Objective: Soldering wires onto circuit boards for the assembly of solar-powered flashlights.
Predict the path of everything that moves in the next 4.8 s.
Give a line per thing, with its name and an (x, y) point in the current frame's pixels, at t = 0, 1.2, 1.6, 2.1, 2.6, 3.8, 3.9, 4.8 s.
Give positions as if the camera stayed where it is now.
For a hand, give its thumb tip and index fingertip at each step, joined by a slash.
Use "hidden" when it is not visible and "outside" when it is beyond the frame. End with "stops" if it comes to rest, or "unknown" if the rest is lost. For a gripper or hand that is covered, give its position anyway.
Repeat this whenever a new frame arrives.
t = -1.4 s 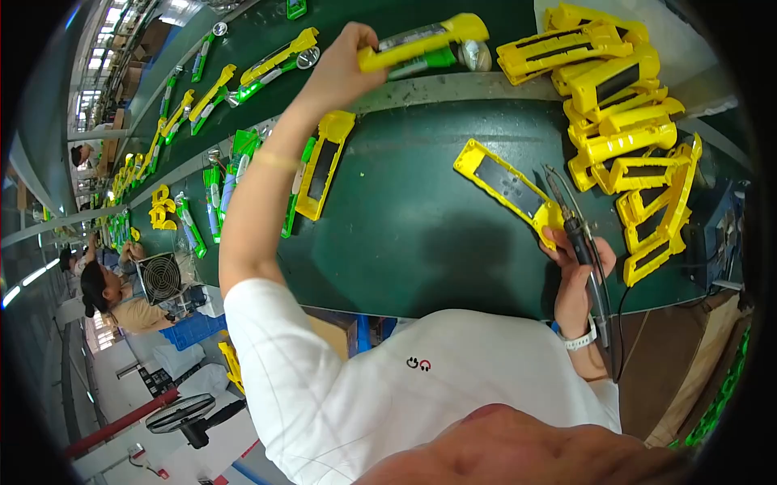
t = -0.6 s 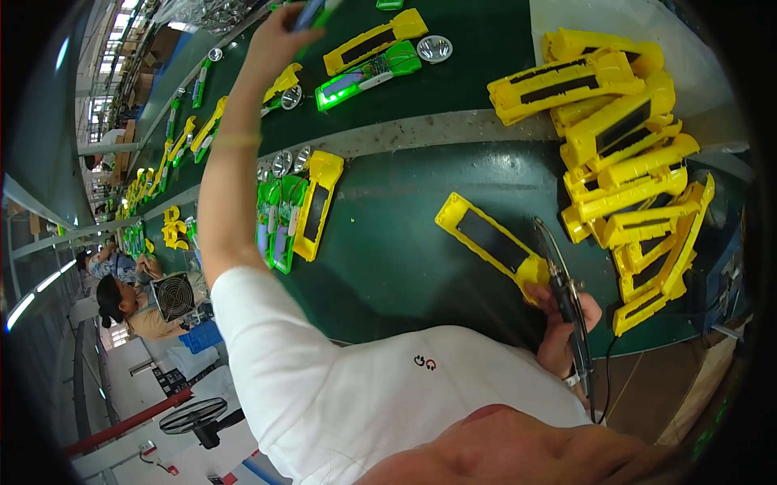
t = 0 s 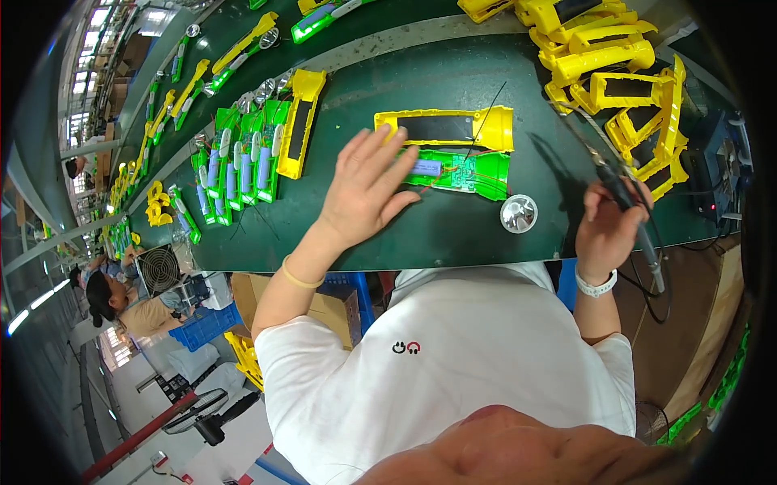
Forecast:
soldering iron: (617, 189) (558, 193) (568, 192) (569, 195) (558, 199) (563, 109) (559, 111) (552, 154)
yellow solar panel casing: (444, 127) (444, 127) (444, 127) (444, 127) (444, 127) (444, 127) (446, 126) (437, 145)
left hand: (411, 193)/(414, 151) (438, 184)/(437, 177) (439, 182)/(425, 169) (435, 186)/(443, 177) (432, 189)/(451, 180) (475, 166)/(470, 153) (468, 167)/(465, 158) (445, 152)/(447, 149)
right hand: (640, 219)/(632, 179) (548, 192)/(564, 180) (561, 189)/(574, 178) (560, 191)/(574, 181) (546, 194)/(562, 184) (567, 110)/(558, 103) (558, 110)/(551, 104) (537, 152)/(550, 144)

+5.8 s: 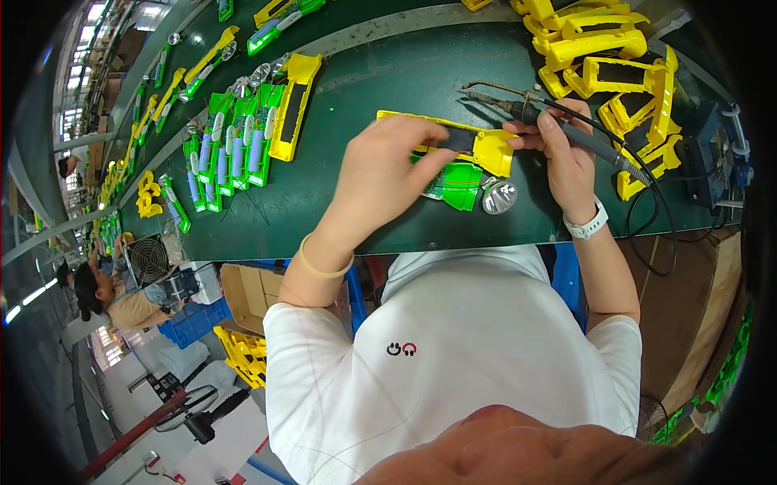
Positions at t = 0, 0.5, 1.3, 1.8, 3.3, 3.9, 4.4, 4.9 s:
soldering iron: (552, 124) (518, 130) (477, 136) (630, 157) (578, 153) (574, 160) (575, 152) (575, 151)
yellow solar panel casing: (447, 139) (439, 137) (439, 137) (439, 137) (419, 133) outside stops
green flashlight body with circuit board: (431, 177) (431, 177) (431, 177) (431, 177) (421, 166) outside stops
yellow solar panel casing: hidden hidden hidden hidden (497, 106) (491, 118) (485, 116) (484, 128)
left hand: (445, 159)/(436, 141) (389, 138)/(388, 128) (384, 137)/(385, 134) (379, 136)/(380, 136) (378, 171)/(359, 141) outside outside outside
right hand: (544, 119)/(549, 109) (499, 133)/(520, 117) (461, 141)/(480, 128) (648, 175)/(645, 152) (590, 172)/(587, 144) (590, 181)/(580, 158) (590, 173)/(579, 153) (590, 161)/(578, 148)

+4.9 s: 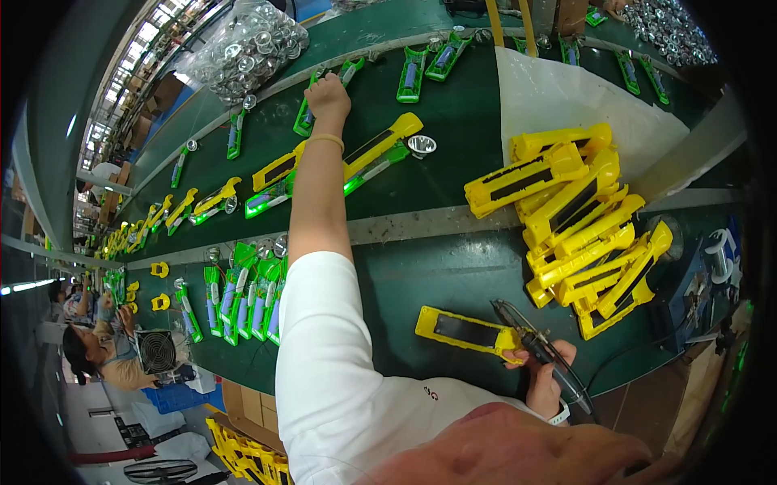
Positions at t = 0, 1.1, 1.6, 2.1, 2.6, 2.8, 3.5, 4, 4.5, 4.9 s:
soldering iron: (541, 350) (578, 354) (545, 358) (534, 366) (540, 362) (541, 361) (545, 361) (536, 363) (567, 324) (539, 287)
yellow solar panel casing: (469, 332) (462, 322) (447, 312) stops
green flashlight body with circuit board: (344, 75) (446, 351) stops
left hand: (327, 91)/(321, 87) (416, 361)/(422, 325) (440, 362)/(443, 356) (435, 354)/(433, 350) (434, 354)/(436, 351) (434, 355)/(436, 351) (434, 359)/(444, 356) (433, 361)/(451, 358) (445, 361)/(454, 353) (475, 339)/(474, 333)
right hand: (551, 364)/(547, 341) (587, 361)/(590, 341) (541, 356)/(549, 341) (517, 365)/(534, 354) (528, 362)/(542, 350) (530, 361)/(545, 348) (536, 361)/(548, 348) (522, 362)/(536, 352) (584, 333)/(561, 308) (546, 297)/(538, 266)

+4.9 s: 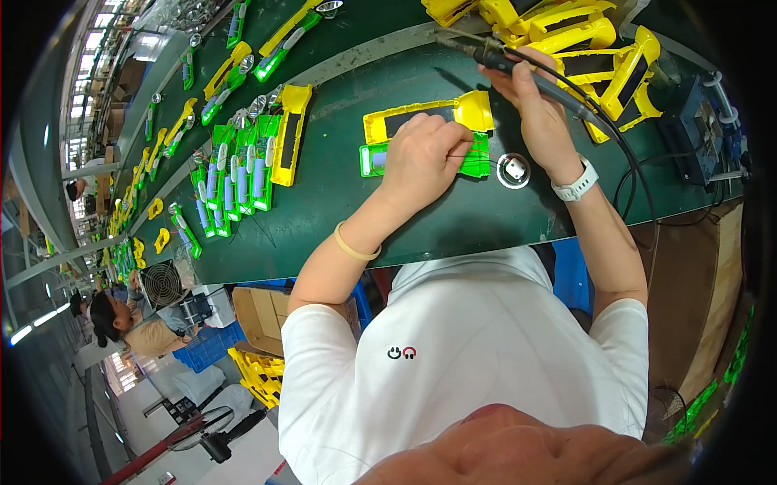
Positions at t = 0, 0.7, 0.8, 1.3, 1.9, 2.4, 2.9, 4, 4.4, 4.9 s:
soldering iron: (516, 67) (559, 173) (554, 172) (541, 171) (538, 138) (532, 136) (516, 139) (662, 118) (700, 95) (705, 80)
yellow solar panel casing: (427, 119) (427, 119) (427, 119) (427, 119) (434, 145) (441, 144) (434, 142) stops
left hand: (463, 148)/(460, 139) (439, 164)/(441, 160) (438, 165)/(440, 159) (436, 163)/(441, 158) (440, 162)/(444, 155) (423, 160)/(418, 146) (386, 146)/(388, 138) (382, 139)/(374, 137) (381, 137)/(380, 135) (380, 137)/(380, 134)
right hand: (524, 68)/(511, 53) (546, 167)/(560, 159) (538, 169)/(554, 161) (522, 171)/(539, 165) (528, 134)/(534, 121) (524, 135)/(532, 122) (503, 140)/(524, 128) (684, 155)/(672, 124) (697, 87)/(700, 80) unknown

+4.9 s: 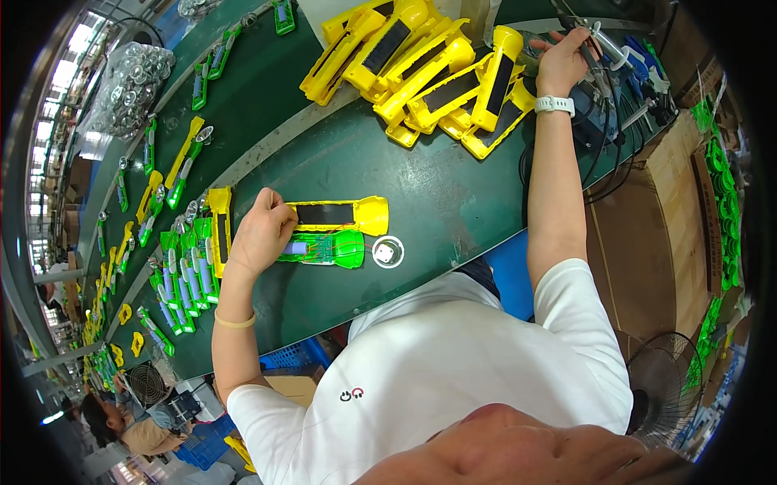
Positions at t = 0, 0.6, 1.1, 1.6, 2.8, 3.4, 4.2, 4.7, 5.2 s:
soldering iron: (583, 42) (590, 67) (529, 130) (505, 133) (428, 192) (432, 188) (463, 218) (443, 232) (424, 232)
yellow solar panel casing: (334, 215) (336, 213) (325, 232) (231, 92) (181, 165) stops
green flashlight body with circuit board: (317, 249) (317, 249) (316, 257) (239, 104) (191, 170) stops
yellow solar panel casing: (498, 78) (498, 78) (498, 78) (498, 78) (334, 219) (330, 208) (297, 221) stops
yellow solar panel casing: (221, 230) (221, 230) (221, 230) (221, 230) (226, 222) (255, 201) stops
green flashlight body with circuit board: (206, 263) (206, 263) (206, 263) (206, 263) (206, 263) (226, 267) (326, 248) stops
left hand: (291, 223)/(290, 220) (299, 207)/(297, 195) (310, 265)/(294, 240) (249, 125)/(220, 107) (249, 249)/(243, 240) (242, 282)/(229, 273) (329, 265)/(326, 251) (328, 255)/(324, 249) (327, 257)/(323, 252)
right hand: (583, 32)/(572, 32) (590, 50)/(577, 52) (529, 165)/(526, 112) (509, 167)/(508, 123) (441, 210)/(430, 179) (442, 197)/(431, 172) (461, 215)/(463, 196) (416, 239)/(431, 221) (403, 241)/(417, 221)

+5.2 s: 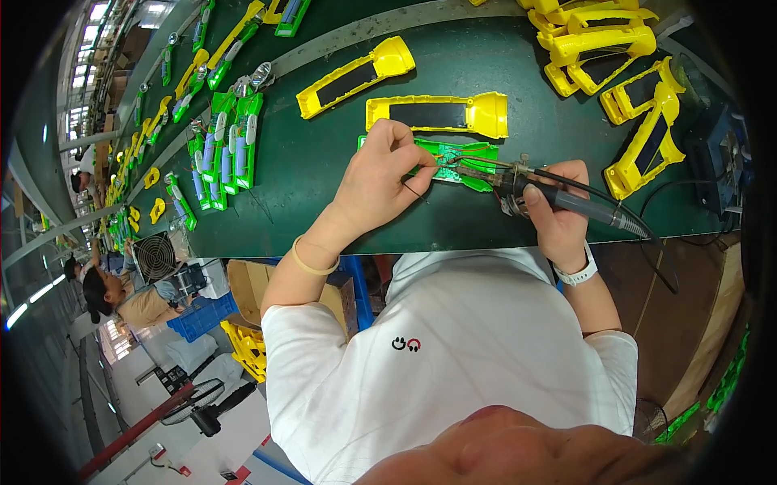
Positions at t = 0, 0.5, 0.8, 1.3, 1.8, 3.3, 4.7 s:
soldering iron: (549, 194) (564, 195) (565, 196) (560, 196) (553, 198) (576, 175) (559, 143)
yellow solar panel casing: (436, 115) (436, 115) (436, 115) (436, 115) (436, 115) (436, 115) (453, 145)
left hand: (425, 173)/(424, 166) (431, 177)/(427, 163) (401, 196)/(393, 185) (418, 179)/(436, 169) (419, 181)/(438, 170) (447, 152)/(453, 144) (434, 163)/(430, 148)
right hand: (524, 193)/(545, 178) (545, 190)/(562, 176) (547, 190)/(563, 177) (544, 189)/(562, 180) (535, 193)/(552, 181) (549, 167)/(567, 160) (548, 139)/(557, 122)

